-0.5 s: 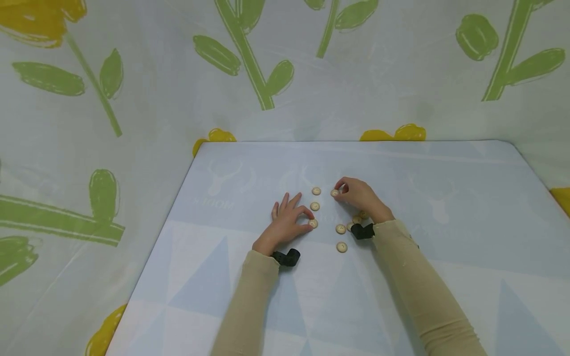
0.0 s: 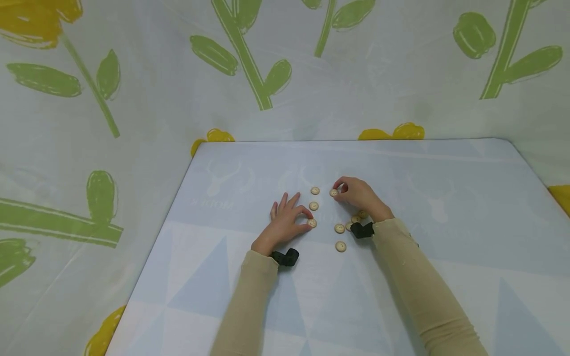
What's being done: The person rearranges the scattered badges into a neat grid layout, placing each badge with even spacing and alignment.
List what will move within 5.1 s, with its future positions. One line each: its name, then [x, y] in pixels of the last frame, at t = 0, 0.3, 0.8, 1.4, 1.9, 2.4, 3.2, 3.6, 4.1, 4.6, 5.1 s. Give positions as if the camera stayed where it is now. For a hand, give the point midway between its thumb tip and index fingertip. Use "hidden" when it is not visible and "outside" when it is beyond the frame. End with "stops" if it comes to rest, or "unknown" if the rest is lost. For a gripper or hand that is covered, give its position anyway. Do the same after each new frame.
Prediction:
right hand: [333, 194] [333, 194] [333, 194] [332, 194] [332, 194] [332, 194] [333, 193] [338, 189] [345, 195] [352, 200] [356, 208]

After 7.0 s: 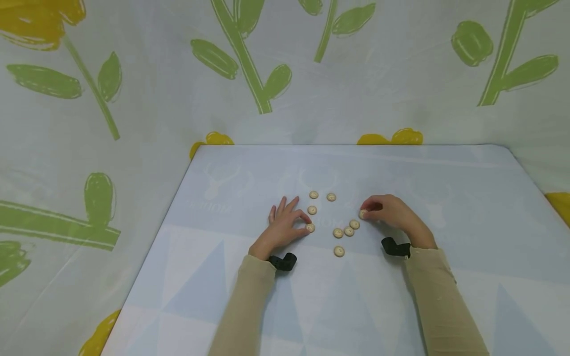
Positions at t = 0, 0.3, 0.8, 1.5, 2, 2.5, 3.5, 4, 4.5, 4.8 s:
round cream badge: [363, 214] [362, 212] [360, 209] [353, 207] [346, 209] [344, 211] [337, 211] [333, 210] stops
right hand: [362, 213] [361, 212] [360, 209] [351, 208] [344, 210] [342, 212] [335, 210] stops

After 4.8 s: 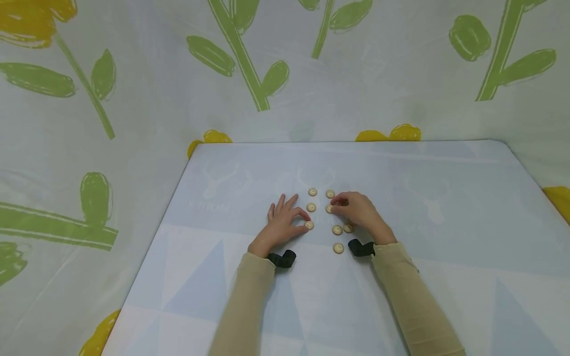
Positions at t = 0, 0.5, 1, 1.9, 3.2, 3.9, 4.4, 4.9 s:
right hand: [330, 208] [331, 210] [331, 210] [330, 210] [332, 211] [332, 212] [335, 204] [342, 193]

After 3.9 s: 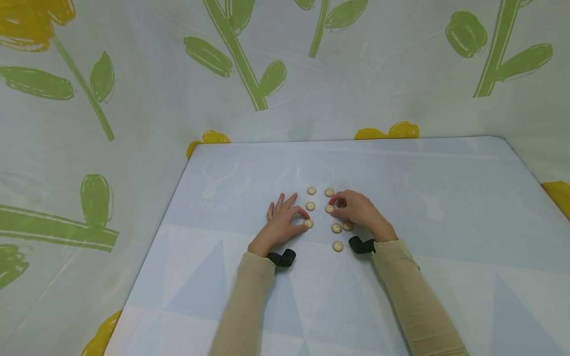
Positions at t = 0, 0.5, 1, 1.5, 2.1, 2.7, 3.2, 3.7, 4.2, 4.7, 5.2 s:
right hand: [330, 210] [333, 202] [341, 192] [338, 201] [336, 214] [332, 228] [337, 230] [336, 228] [335, 223] [334, 220] [331, 224]

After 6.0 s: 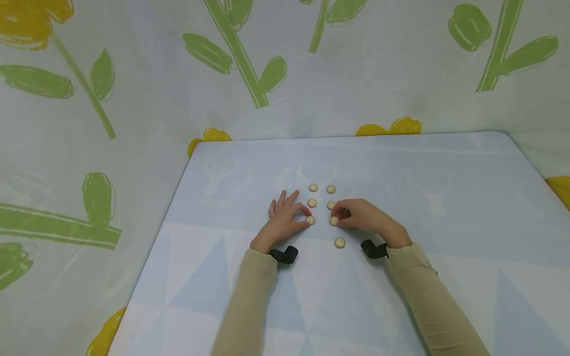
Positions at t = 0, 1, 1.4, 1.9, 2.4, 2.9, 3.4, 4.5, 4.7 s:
right hand: [333, 222] [332, 223] [331, 223] [331, 223] [332, 216] [338, 208] [337, 207] [336, 236] [337, 238]

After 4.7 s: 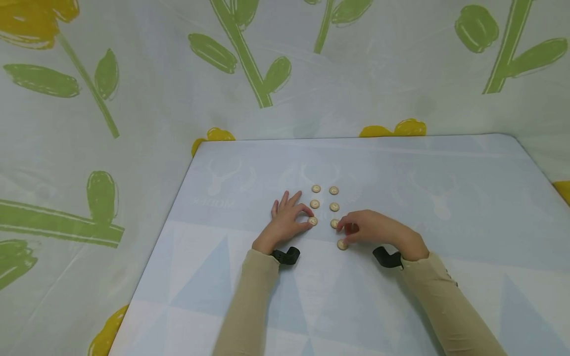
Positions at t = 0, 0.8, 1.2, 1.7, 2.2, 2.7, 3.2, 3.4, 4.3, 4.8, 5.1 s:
round cream badge: [342, 244] [342, 245] [341, 244] [338, 241] [341, 221] [352, 206] [359, 201] [358, 199] [354, 192] stops
right hand: [340, 240] [340, 246] [338, 247] [336, 244] [340, 223] [350, 208] [357, 202] [357, 200] [352, 192] stops

